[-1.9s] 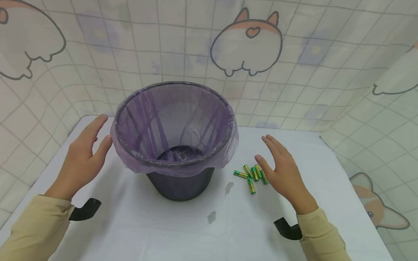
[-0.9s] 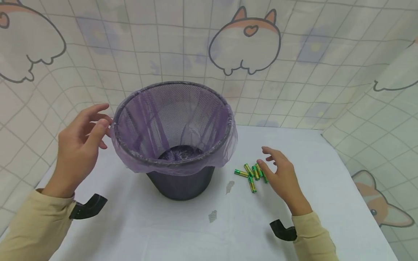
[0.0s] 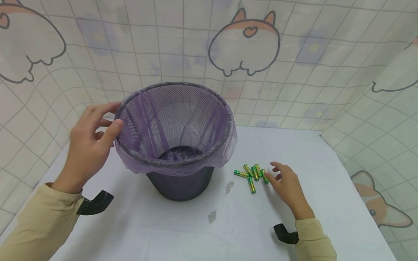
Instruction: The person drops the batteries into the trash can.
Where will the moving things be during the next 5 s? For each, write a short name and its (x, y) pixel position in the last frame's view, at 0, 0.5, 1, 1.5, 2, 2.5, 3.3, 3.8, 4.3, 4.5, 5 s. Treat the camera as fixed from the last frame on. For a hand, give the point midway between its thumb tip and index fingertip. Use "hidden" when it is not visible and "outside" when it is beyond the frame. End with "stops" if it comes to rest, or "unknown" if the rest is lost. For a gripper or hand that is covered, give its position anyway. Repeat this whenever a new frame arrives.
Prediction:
black mesh trash can with purple liner: (176, 141) (177, 141) (177, 141) (180, 141) (185, 140) (185, 139) (190, 138) stops
green and gold battery: (265, 177) (265, 177) (264, 175) (267, 173) (269, 168) (272, 160) (274, 146) (272, 127) (263, 119) (260, 117) (249, 112)
left hand: (124, 114) (129, 113) (128, 114) (130, 113) (137, 113) (137, 112) (143, 111) (146, 113) stops
right hand: (265, 167) (263, 172) (261, 172) (263, 171) (266, 166) (269, 159) (272, 146) (271, 129) (262, 121) (259, 120) (250, 114)

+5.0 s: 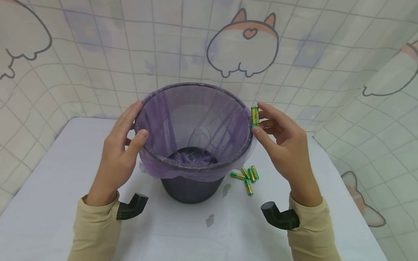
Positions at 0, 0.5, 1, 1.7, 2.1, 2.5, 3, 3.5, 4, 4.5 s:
green and gold battery: (255, 117) (248, 115) (228, 134) (200, 159) stops
right hand: (254, 118) (247, 118) (249, 117) (265, 127) (267, 134) (266, 140) (266, 147) (264, 154) (259, 159) (257, 163)

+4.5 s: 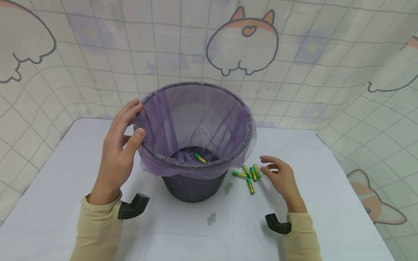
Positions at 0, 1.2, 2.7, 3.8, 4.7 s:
green and gold battery: (257, 171) (257, 171) (259, 162) (262, 155) (267, 147)
right hand: (258, 162) (255, 169) (256, 162) (260, 155) (263, 148)

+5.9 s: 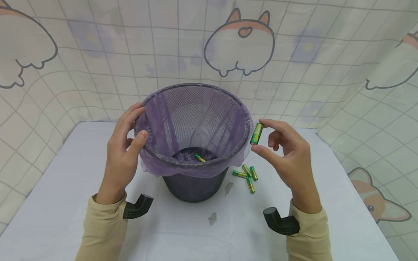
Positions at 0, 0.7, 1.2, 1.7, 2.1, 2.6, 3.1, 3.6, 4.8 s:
green and gold battery: (257, 134) (246, 131) hidden hidden hidden hidden hidden hidden hidden
right hand: (256, 136) (247, 131) (246, 133) (255, 138) (257, 143) (256, 148) (256, 154) (253, 158) (245, 166)

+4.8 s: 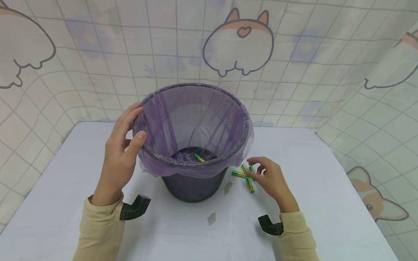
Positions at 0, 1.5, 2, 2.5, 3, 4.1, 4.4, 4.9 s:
green and gold battery: (239, 174) (239, 175) (238, 176) (243, 168) (255, 156) (270, 141) (267, 134) (259, 128)
right hand: (244, 166) (236, 175) (236, 176) (239, 168) (252, 159) (267, 145) (263, 139) (254, 133)

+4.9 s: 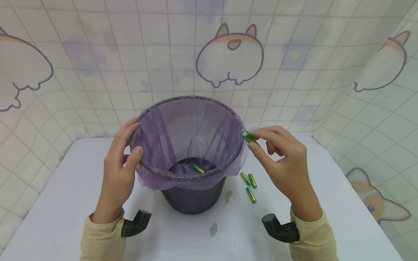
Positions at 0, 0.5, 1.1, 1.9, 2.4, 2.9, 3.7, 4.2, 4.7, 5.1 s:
green and gold battery: (249, 138) (238, 135) (233, 146) hidden hidden hidden hidden hidden hidden hidden
right hand: (248, 141) (238, 139) (231, 141) (250, 143) (258, 154) (260, 161) (259, 164) (256, 167) (254, 170) (252, 175)

